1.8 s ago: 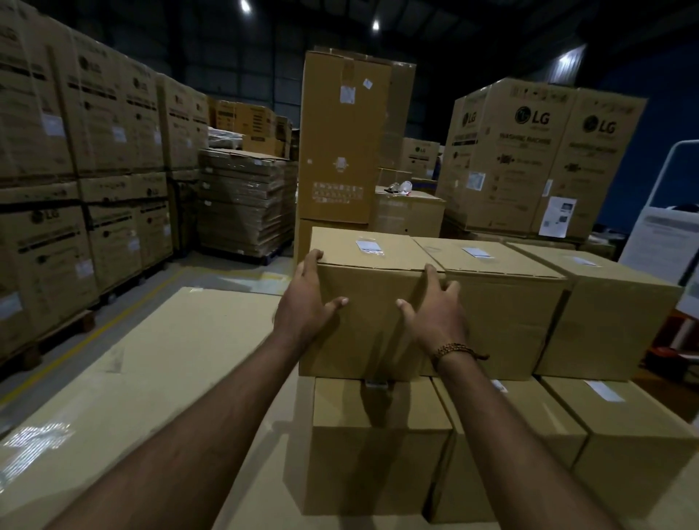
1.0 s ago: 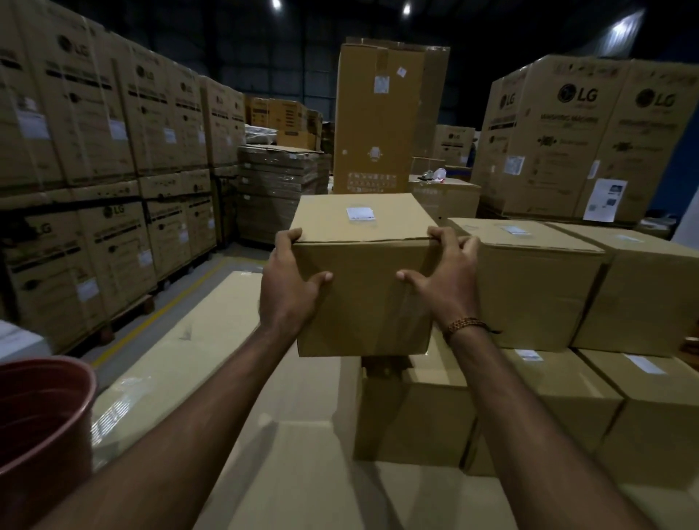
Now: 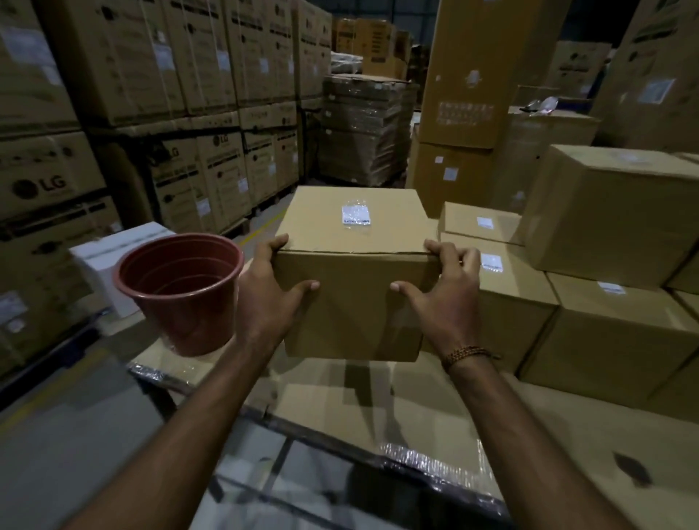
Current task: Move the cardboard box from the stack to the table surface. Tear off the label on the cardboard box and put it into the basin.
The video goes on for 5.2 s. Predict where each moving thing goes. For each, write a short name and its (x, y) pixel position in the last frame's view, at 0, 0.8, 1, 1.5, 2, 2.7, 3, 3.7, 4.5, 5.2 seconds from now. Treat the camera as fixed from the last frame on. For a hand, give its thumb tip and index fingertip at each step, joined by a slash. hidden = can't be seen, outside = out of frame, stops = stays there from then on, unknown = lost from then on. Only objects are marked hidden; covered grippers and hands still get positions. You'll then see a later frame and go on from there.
brown cardboard box: (355, 273) (334, 337) (340, 338) (351, 339) stops
white barcode label: (356, 214) (336, 298) (342, 298) (352, 301) stops
left hand: (317, 284)/(284, 237) (283, 359)/(265, 317) (286, 359)/(271, 317) (281, 319)/(278, 316) (313, 263)/(318, 262) (320, 280)/(337, 264) stops
right hand: (395, 282)/(427, 244) (353, 373)/(386, 344) (356, 374)/(390, 346) (394, 321)/(401, 335) (388, 286)/(378, 277) (378, 284)/(369, 279) (371, 282)/(366, 284) stops

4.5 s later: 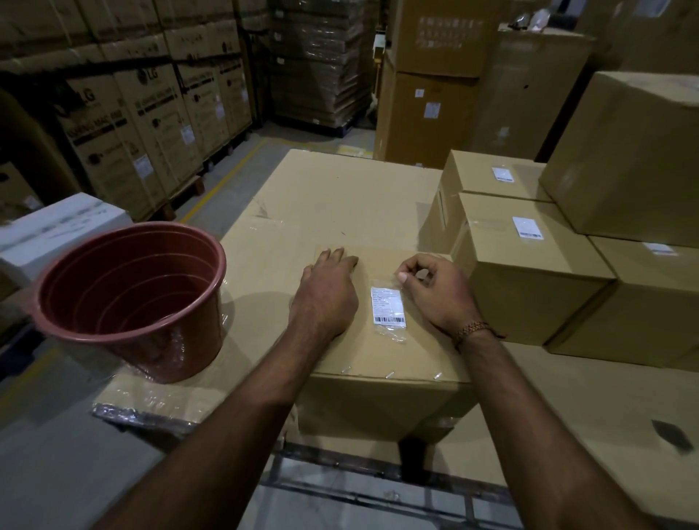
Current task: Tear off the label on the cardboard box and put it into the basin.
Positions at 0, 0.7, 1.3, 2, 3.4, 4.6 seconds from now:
white barcode label: (388, 307) (387, 307) (385, 285) (388, 287) (386, 286) (168, 275)
left hand: (339, 275)/(353, 254) (339, 274)/(352, 251) (340, 276)/(352, 254) (338, 275)/(352, 253) (317, 272)/(321, 254) (76, 242)/(71, 224)
right hand: (402, 276)/(403, 277) (402, 275)/(404, 277) (393, 293)/(404, 244) (388, 299)/(422, 240) (387, 301)/(403, 295) (146, 273)/(156, 274)

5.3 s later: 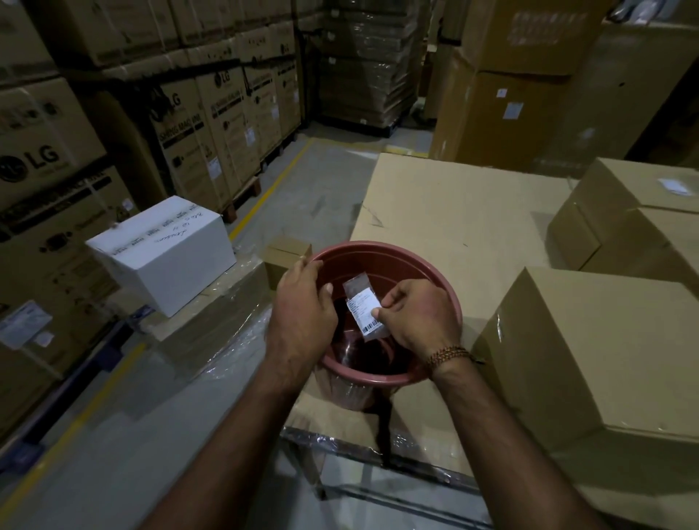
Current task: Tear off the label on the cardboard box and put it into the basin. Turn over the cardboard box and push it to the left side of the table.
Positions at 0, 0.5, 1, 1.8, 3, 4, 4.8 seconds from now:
brown cardboard box: (603, 377) (603, 377) (603, 377) (603, 377) (644, 371) (556, 322) (439, 224)
white barcode label: (366, 310) (367, 315) (362, 360) (362, 360) hidden hidden hidden
left hand: (328, 282)/(319, 258) (331, 283)/(322, 256) (338, 282)/(330, 255) (504, 303)/(505, 278) (568, 398)/(540, 408) (573, 328)/(545, 293) (415, 201)/(414, 186)
right hand: (373, 311)/(388, 311) (376, 309)/(393, 311) (413, 286)/(422, 289) (544, 327)/(550, 316) outside (646, 361)/(682, 317) (495, 220)/(505, 197)

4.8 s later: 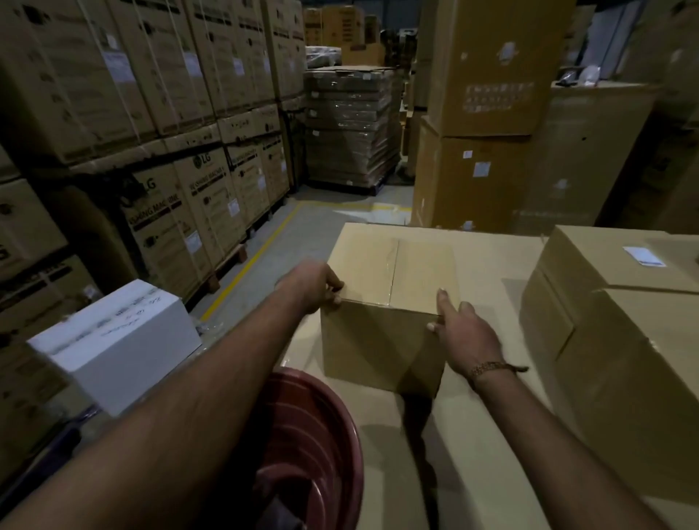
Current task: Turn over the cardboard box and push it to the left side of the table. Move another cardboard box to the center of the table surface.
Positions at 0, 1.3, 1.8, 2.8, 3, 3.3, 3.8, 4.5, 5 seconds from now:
brown cardboard box: (388, 311) (357, 268) (357, 268) (350, 268) stops
left hand: (338, 302)/(340, 283) (300, 247)/(310, 238) (342, 245)/(348, 210) outside outside outside outside outside outside
right hand: (434, 319)/(445, 289) (384, 262)/(393, 240) (400, 273)/(423, 238) outside outside outside outside outside outside

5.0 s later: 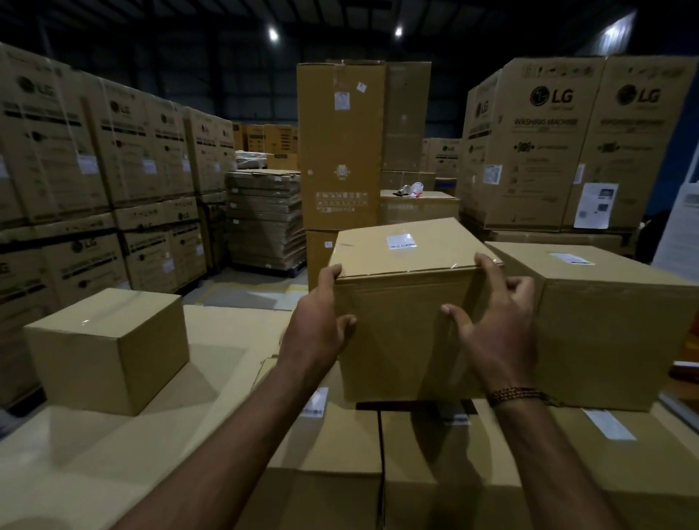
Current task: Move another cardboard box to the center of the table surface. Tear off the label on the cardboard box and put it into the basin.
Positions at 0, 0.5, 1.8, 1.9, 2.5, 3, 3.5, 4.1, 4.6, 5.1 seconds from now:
brown cardboard box: (413, 313) (292, 314) outside outside outside stops
white barcode label: (401, 242) (273, 229) outside outside outside outside outside outside outside outside
left hand: (352, 316)/(335, 262) (179, 332)/(151, 260) outside outside outside outside outside stops
right hand: (447, 309)/(483, 257) (309, 321)/(352, 256) outside outside outside (47, 507)/(58, 491) (50, 510)/(63, 478) (53, 499)/(52, 493) (62, 490)/(59, 496) (65, 492)/(61, 499)

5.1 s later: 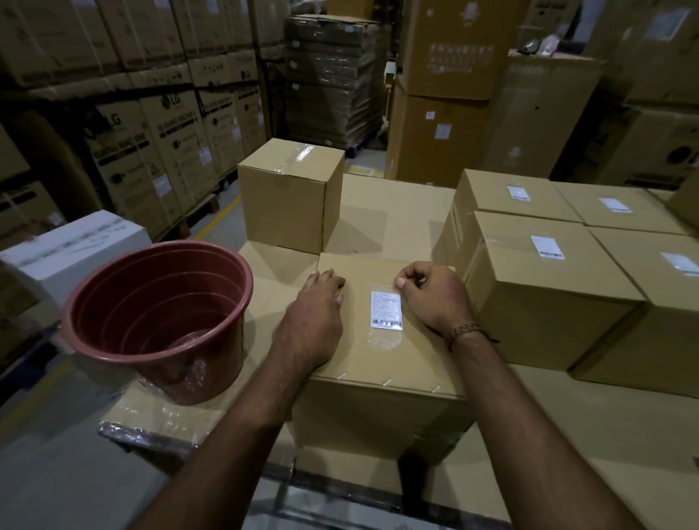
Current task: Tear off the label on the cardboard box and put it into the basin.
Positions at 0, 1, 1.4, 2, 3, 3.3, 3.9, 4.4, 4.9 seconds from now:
right hand: (402, 282)/(402, 286) (402, 280)/(402, 286) (399, 284)/(403, 282) (390, 312)/(426, 253) (389, 319)/(395, 303) (390, 319)/(397, 306) (392, 319)/(400, 310) stops

